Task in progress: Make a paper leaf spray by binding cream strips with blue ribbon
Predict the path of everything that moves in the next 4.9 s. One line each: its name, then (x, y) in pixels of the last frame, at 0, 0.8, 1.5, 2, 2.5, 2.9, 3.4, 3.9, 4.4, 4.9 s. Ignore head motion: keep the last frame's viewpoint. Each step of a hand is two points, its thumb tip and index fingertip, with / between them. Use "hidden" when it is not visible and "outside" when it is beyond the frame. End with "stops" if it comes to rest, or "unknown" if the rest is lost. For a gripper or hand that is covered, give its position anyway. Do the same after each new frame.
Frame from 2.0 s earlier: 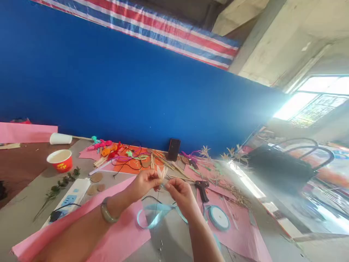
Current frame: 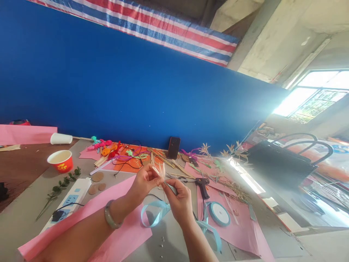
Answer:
cream paper leaf spray on wire stem: (161, 175) (162, 174) (167, 178) (168, 182) (168, 187) (166, 184) (169, 189) (170, 195) (171, 199) (170, 200)
left hand: (164, 178)/(158, 174) (166, 182)/(160, 182) (166, 186)/(160, 185) (168, 188)/(162, 187) (162, 187)/(161, 187) (162, 185)/(160, 186) (164, 190)/(163, 190) (166, 195)/(164, 197) (168, 199)/(166, 200) (168, 199)/(164, 201)
right hand: (164, 183)/(162, 186) (163, 188)/(166, 189) (168, 188)/(167, 191) (169, 195)/(173, 199) (173, 193)/(176, 202) (169, 197)/(173, 208) (179, 190)/(180, 199) (176, 188)/(177, 193) (176, 197)/(173, 187) (166, 185)/(168, 182)

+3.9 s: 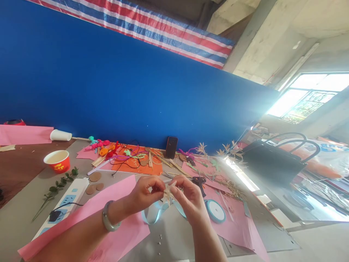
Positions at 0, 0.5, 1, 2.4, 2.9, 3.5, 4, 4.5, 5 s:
cream paper leaf spray on wire stem: (167, 192) (168, 196) (167, 197) (167, 195) (163, 184) (162, 183) (164, 185) (165, 194) (166, 204)
left hand: (163, 192)/(162, 195) (165, 197)/(163, 197) (166, 196)/(162, 199) (164, 194)/(162, 194) (159, 185)/(157, 185) (160, 184)/(157, 185) (164, 188)/(159, 189) (165, 192)/(160, 194) (164, 200)/(162, 201)
right hand: (173, 186)/(174, 190) (173, 194)/(170, 185) (164, 183)/(165, 180) (164, 179)/(167, 185) (168, 193)/(171, 202) (168, 195)/(174, 203) (169, 186)/(171, 196) (168, 190)/(168, 181) (155, 194)/(153, 199)

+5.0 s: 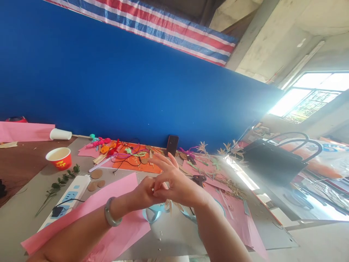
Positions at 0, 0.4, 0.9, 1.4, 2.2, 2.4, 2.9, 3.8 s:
cream paper leaf spray on wire stem: (167, 201) (167, 186) (164, 177) (162, 175) (161, 176) (161, 175) (162, 175) (163, 176)
left hand: (165, 197)/(163, 198) (166, 188)/(160, 189) (165, 181)/(159, 180) (166, 181)/(160, 179) (167, 181)/(159, 182) (166, 181)/(159, 181) (163, 180)/(163, 179) (166, 180)/(160, 182)
right hand: (157, 191)/(155, 196) (180, 175)/(182, 164) (161, 193)/(165, 175) (165, 183)/(166, 187) (162, 185)/(164, 188) (161, 185)/(163, 187) (163, 182)/(164, 186) (164, 183)/(164, 187)

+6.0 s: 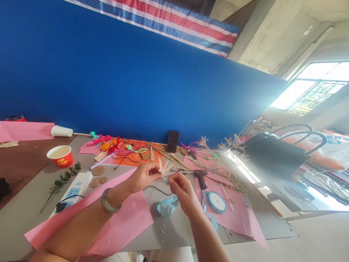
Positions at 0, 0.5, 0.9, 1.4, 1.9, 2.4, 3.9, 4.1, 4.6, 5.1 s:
light blue ribbon strand: (166, 205) (166, 202) (166, 202) (165, 203) (160, 205) (158, 204) (163, 209) (162, 207) (161, 206) (160, 205)
left hand: (164, 176)/(159, 177) (164, 179)/(159, 178) (166, 182)/(160, 179) (168, 183)/(160, 180) (167, 180)/(160, 178) (168, 176)/(159, 176) (167, 178)/(162, 181) stops
right hand: (169, 178)/(171, 183) (162, 178)/(165, 184) (163, 179)/(167, 183) (163, 182)/(165, 186) (161, 183)/(163, 183) (161, 180)/(163, 182) (167, 183)/(169, 187) stops

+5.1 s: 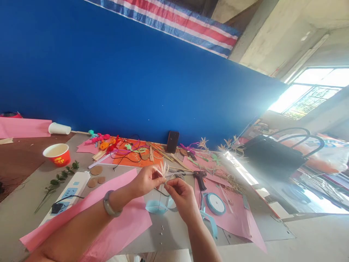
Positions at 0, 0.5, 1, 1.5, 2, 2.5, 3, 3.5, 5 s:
light blue ribbon strand: (160, 207) (168, 211) (177, 214) (171, 193) (174, 210) (169, 208) (167, 208) (168, 212) (166, 212)
left hand: (166, 179)/(161, 181) (164, 174)/(158, 176) (162, 174)/(157, 175) (161, 180)/(159, 181) (163, 181)/(158, 181) (166, 182)/(158, 179) (167, 182)/(156, 171) (168, 181)/(159, 175) (166, 180)/(160, 181)
right hand: (165, 184)/(167, 187) (172, 185)/(175, 189) (184, 185)/(188, 187) (173, 188)/(172, 185) (160, 184)/(164, 190) stops

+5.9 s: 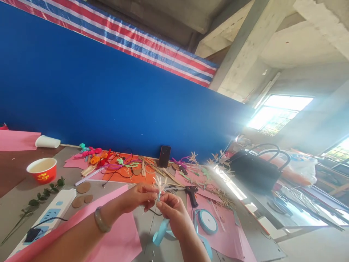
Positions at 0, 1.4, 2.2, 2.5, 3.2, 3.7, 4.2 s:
left hand: (158, 195)/(154, 206) (158, 196)/(155, 197) (159, 195)/(154, 194) (158, 197)/(160, 202) (157, 191)/(154, 196) (156, 193)/(153, 194) (155, 192)/(152, 193)
right hand: (158, 202)/(162, 206) (155, 199)/(157, 205) (155, 198)/(157, 203) (157, 200)/(159, 205) (154, 198)/(156, 201) stops

